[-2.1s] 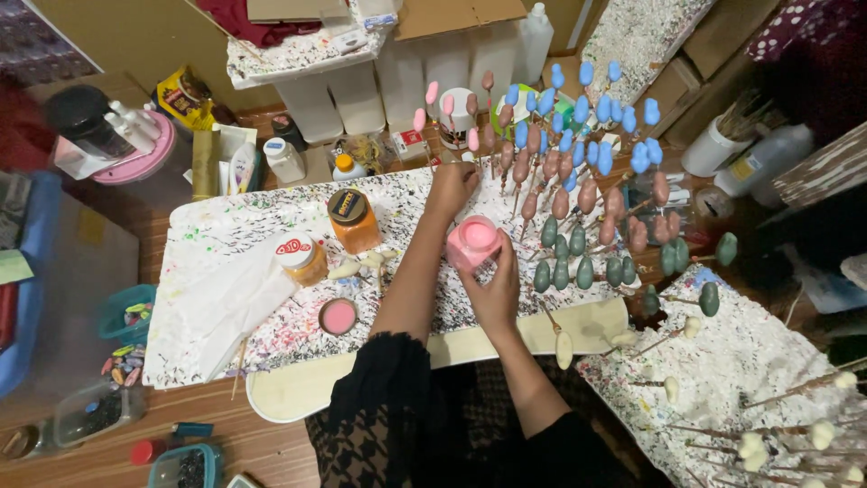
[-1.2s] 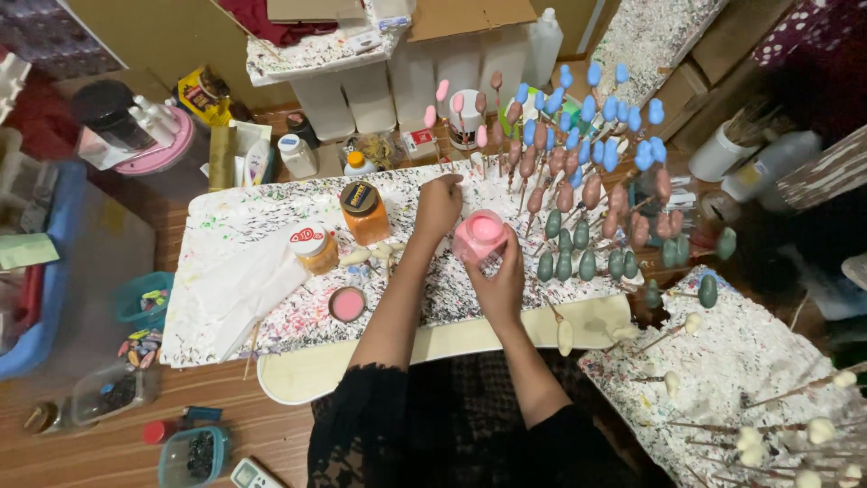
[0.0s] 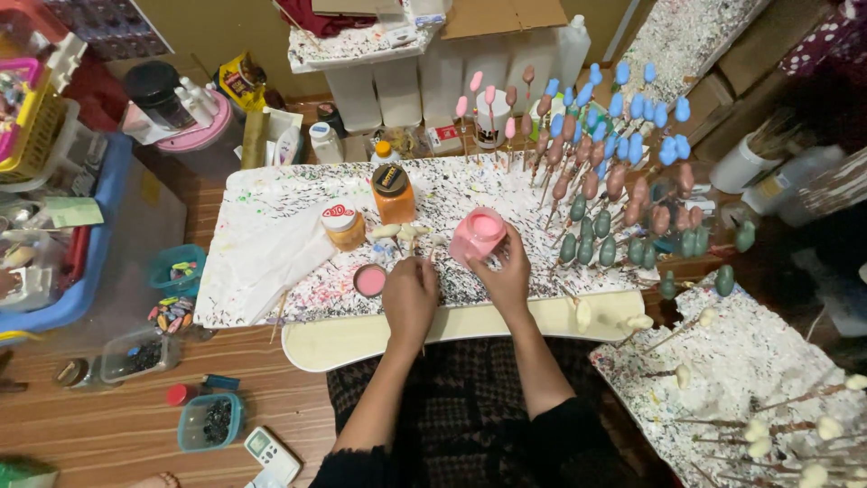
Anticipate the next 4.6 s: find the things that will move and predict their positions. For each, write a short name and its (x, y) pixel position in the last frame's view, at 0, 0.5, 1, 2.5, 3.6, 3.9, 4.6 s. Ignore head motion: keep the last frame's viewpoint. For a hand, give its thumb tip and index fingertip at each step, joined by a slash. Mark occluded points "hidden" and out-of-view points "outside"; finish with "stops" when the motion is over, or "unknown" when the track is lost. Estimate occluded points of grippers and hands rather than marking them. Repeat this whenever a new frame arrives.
jar of pink paint: (478, 236) (485, 230) (492, 234) (496, 235) stops
skewer with oval bulb, cream to pink: (409, 239) (466, 241) (490, 219) (493, 216) (498, 219) (495, 218) hidden
left hand: (429, 261)/(423, 266) (439, 256)/(443, 250) (455, 242)/(471, 220) (456, 230)/(460, 225) (463, 231)/(466, 224) (459, 228)/(461, 221) (489, 216)/(487, 215)
right hand: (468, 256)/(500, 222) (466, 255)/(500, 219) (468, 256)/(503, 220) (499, 243)/(509, 229) (514, 237)/(511, 242) (520, 247)/(513, 252) (511, 249)/(518, 249)

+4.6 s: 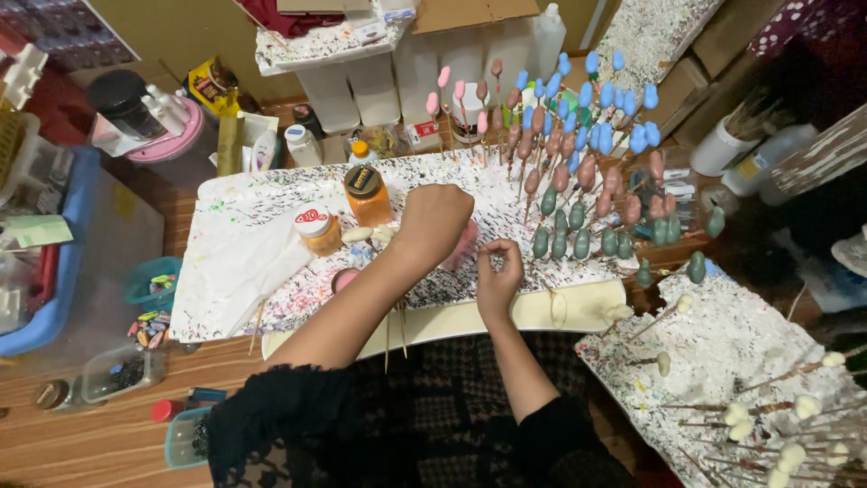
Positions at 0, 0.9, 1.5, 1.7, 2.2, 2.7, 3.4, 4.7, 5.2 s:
left hand: (454, 217)/(453, 216) (452, 223)/(452, 220) (418, 248)/(420, 239) (425, 256)/(426, 243) (421, 272)/(430, 246) (427, 264)/(428, 249) (426, 255)/(423, 250) (426, 260)/(425, 251) (424, 267)/(426, 257)
right hand: (482, 248)/(490, 249) (479, 251)/(481, 244) (474, 254)/(476, 249) (473, 253)/(477, 248) (468, 251)/(479, 239) (447, 261)/(476, 224) stops

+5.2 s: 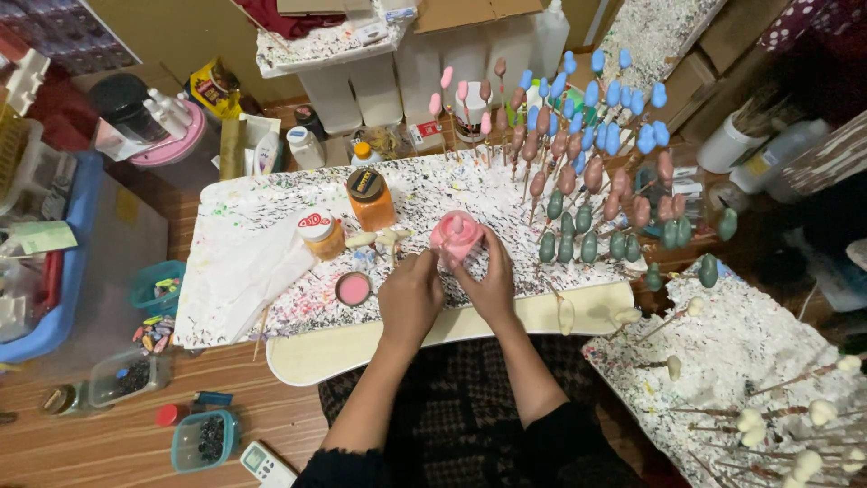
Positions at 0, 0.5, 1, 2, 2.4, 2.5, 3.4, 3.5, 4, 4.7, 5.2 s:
skewer with oval bulb, cream to pink: (454, 228) (444, 220) (446, 218) (438, 221) (450, 227) (452, 226) (441, 220) (449, 224) (443, 221) (454, 228) (448, 222)

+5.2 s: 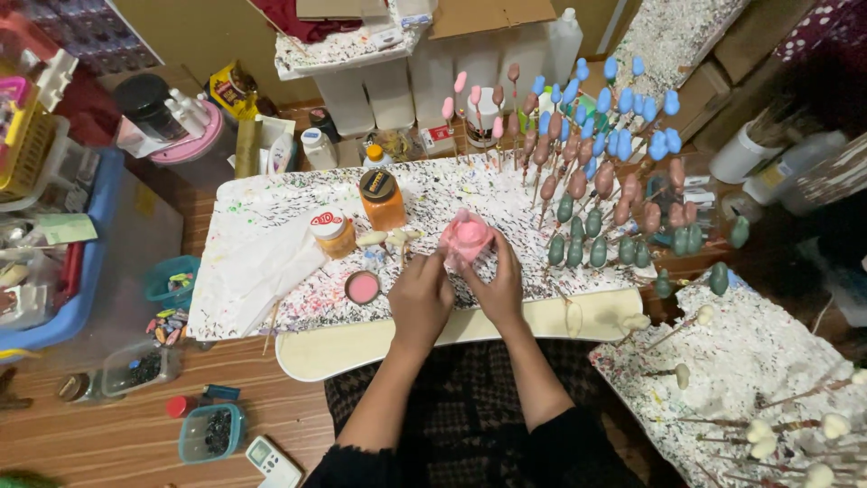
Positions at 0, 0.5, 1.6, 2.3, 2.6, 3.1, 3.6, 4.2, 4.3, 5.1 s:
left hand: (439, 269)/(443, 248) (442, 270)/(444, 252) (438, 272)/(442, 250) (444, 273)/(447, 256) (445, 263)/(444, 247) (446, 266)/(445, 251) (446, 278)/(448, 263) (449, 273)/(448, 266) (446, 273)/(444, 271) (450, 272)/(449, 259)

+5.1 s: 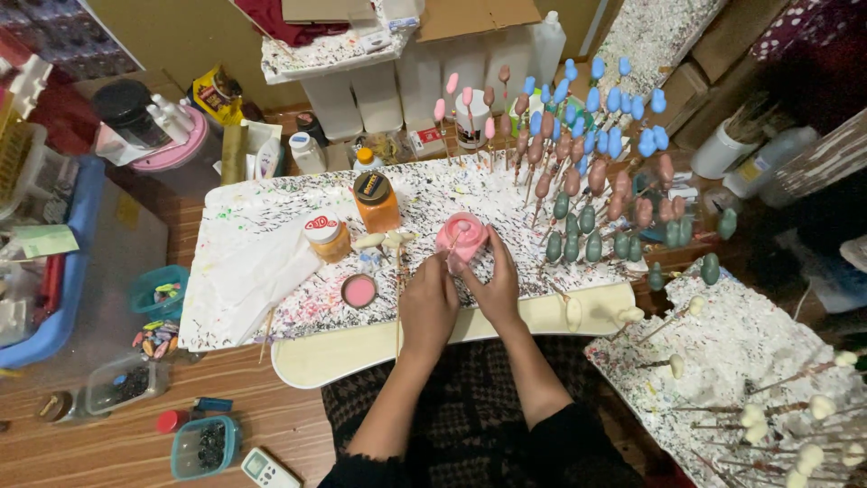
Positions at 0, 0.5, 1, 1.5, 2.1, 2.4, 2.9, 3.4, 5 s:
skewer with oval bulb, cream to pink: (459, 233) (467, 247) (466, 245) (464, 245) (469, 244) (470, 243) (469, 242) (469, 243) (472, 249)
skewer with cream bulb: hidden hidden (394, 248) (394, 248) (394, 242) (393, 243) (392, 235) (328, 311) (359, 313)
left hand: (445, 271)/(443, 258) (454, 286)/(448, 277) (436, 289)/(427, 283) (410, 294)/(399, 294) (395, 284)/(389, 288) (407, 283)/(388, 284) (403, 280)/(394, 278) (373, 276)/(391, 271) (408, 281)/(418, 278)
right hand: (459, 263)/(491, 227) (473, 263)/(471, 254) (460, 268)/(460, 257) (465, 271)/(465, 256) (478, 264)/(467, 256) stops

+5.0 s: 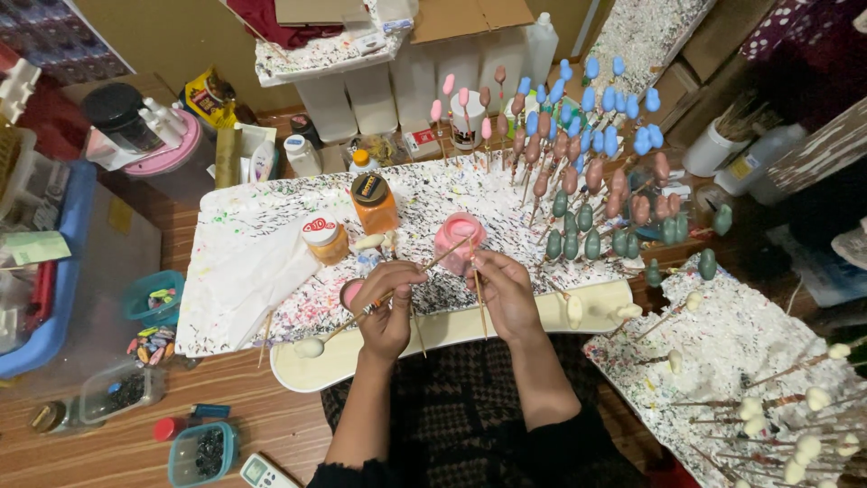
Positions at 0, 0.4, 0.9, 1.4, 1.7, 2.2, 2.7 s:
skewer with cream bulb: (363, 313) (344, 312) (310, 294) (323, 291) (338, 286) (346, 270) (374, 250)
left hand: (410, 281)/(420, 278) (388, 283)/(403, 282) (342, 275)/(366, 273) (357, 270)/(379, 269) (373, 262)/(391, 265) (391, 251)/(400, 259) (403, 249)/(404, 251)
right hand: (483, 262)/(472, 255) (476, 264)/(469, 255) (470, 264)/(474, 251) stops

